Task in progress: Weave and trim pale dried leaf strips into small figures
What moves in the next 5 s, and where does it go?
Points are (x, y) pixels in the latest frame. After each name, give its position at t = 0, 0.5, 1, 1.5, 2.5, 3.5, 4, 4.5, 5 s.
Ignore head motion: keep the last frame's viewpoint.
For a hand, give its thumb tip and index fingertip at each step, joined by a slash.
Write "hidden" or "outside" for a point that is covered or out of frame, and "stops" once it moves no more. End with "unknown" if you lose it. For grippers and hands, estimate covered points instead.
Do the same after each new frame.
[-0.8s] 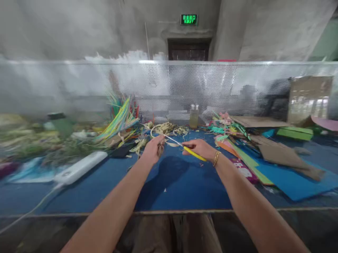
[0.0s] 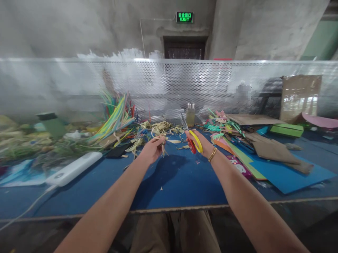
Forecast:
scissors with yellow and red handles: (191, 137) (189, 140) (192, 137) (191, 139) (192, 138) (193, 155) stops
pale woven leaf-strip figure: (162, 143) (168, 143) (171, 143) (167, 129) (170, 133) (179, 139) (178, 139) (182, 141) (181, 142)
left hand: (166, 139)/(163, 139) (170, 142)/(167, 142) (173, 142)/(170, 142) (166, 130)/(163, 129) (170, 131)/(167, 131) (180, 138)/(177, 136) (179, 137)/(174, 138) (176, 139)/(174, 132) (178, 143)/(180, 144)
right hand: (185, 135)/(186, 135) (180, 141)/(182, 134) (182, 140)/(185, 133) (182, 137)/(184, 139) (187, 140)/(192, 136) (180, 140)/(180, 136) (181, 138)/(183, 139) (183, 139)/(185, 141) (182, 141)/(183, 143)

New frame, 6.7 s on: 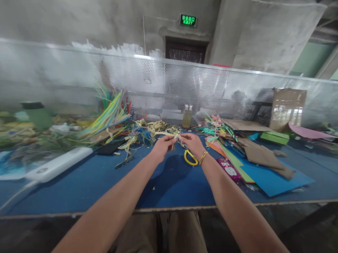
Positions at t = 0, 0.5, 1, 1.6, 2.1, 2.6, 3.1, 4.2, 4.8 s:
scissors with yellow and red handles: (189, 155) (189, 155) (189, 155) (189, 155) (189, 155) (188, 155) (189, 152) (178, 151) (179, 149)
pale woven leaf-strip figure: (175, 138) (175, 141) (175, 141) (174, 142) (170, 137) (165, 133) (163, 132) (163, 129) (166, 130)
left hand: (178, 140)/(176, 139) (177, 139)/(176, 142) (178, 140)/(177, 142) (175, 138)/(174, 140) (172, 135)/(170, 137) (165, 133)/(164, 132) (163, 132)/(162, 132) (162, 128)/(161, 131) (165, 130)/(164, 131)
right hand: (179, 138)/(179, 137) (179, 138)/(179, 140) (179, 139)/(180, 140) (179, 139)/(180, 142) (186, 133)/(186, 136) (188, 155)/(191, 153) (192, 158)/(193, 152) (172, 149)/(175, 147) (173, 147)/(175, 147)

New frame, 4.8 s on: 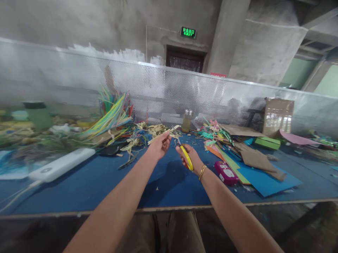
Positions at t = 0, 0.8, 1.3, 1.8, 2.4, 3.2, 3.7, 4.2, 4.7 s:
scissors with yellow and red handles: (183, 150) (184, 150) (184, 150) (189, 147) (189, 156) (180, 158) (181, 152) stops
right hand: (176, 149)/(177, 149) (176, 150)/(178, 149) (177, 149)/(178, 149) (184, 144)/(184, 146) (182, 153)/(181, 154) (172, 150)/(168, 158) (169, 145)/(170, 155) (167, 147)/(172, 156) (167, 148)/(172, 156)

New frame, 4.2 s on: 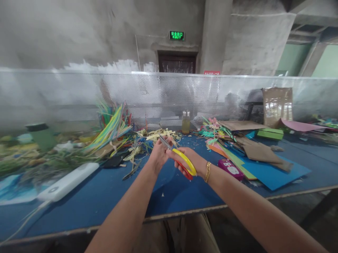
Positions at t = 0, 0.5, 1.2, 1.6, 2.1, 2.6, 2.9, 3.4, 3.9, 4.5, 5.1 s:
scissors with yellow and red handles: (177, 155) (177, 155) (177, 156) (190, 147) (191, 154) (196, 163) stops
pale woven leaf-strip figure: (168, 141) (168, 141) (169, 141) (170, 139) (173, 144) (175, 145) stops
left hand: (172, 139)/(167, 139) (172, 139)/(168, 140) (172, 138)/(168, 140) (171, 139)/(166, 138) (174, 142)/(171, 139) (176, 144)/(173, 141) (177, 145)/(174, 141) (176, 143)/(174, 138) (174, 144)/(175, 144) (177, 145)/(173, 136) (176, 144)/(174, 142)
right hand: (167, 153)/(173, 161) (167, 154)/(173, 161) (168, 158)/(174, 162) (180, 144)/(184, 147) (190, 153)/(196, 148) (184, 141)/(185, 147) (174, 140)/(175, 142) (178, 142)/(181, 145) (179, 142)/(183, 146) (179, 143)/(181, 146) (178, 142)/(179, 145)

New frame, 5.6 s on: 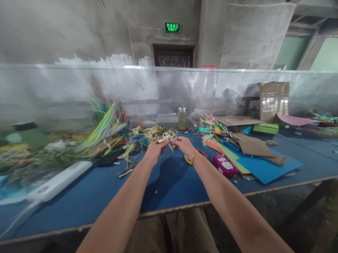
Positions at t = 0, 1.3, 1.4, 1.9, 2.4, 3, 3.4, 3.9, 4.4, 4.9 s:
left hand: (170, 141)/(168, 142) (171, 144)/(169, 145) (171, 145)/(169, 146) (171, 146)/(169, 146) (172, 148)/(168, 145) (169, 148)/(169, 148) (170, 148)/(169, 150) (170, 146)/(169, 146) (168, 149)/(167, 148) (170, 145)/(166, 149)
right hand: (170, 141)/(171, 144) (170, 145)/(171, 145) stops

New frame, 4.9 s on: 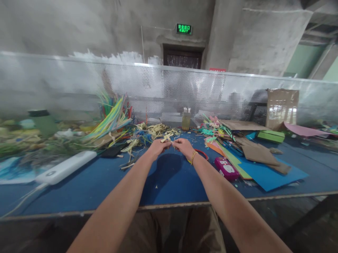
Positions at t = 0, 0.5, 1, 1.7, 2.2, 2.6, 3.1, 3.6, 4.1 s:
left hand: (173, 143)/(169, 147) (171, 144)/(169, 147) (172, 145)/(170, 149) (172, 148)/(171, 150) (173, 146)/(172, 148) (169, 153)/(169, 152) (172, 143)/(170, 142) (173, 144)/(172, 143) (172, 146)/(170, 147)

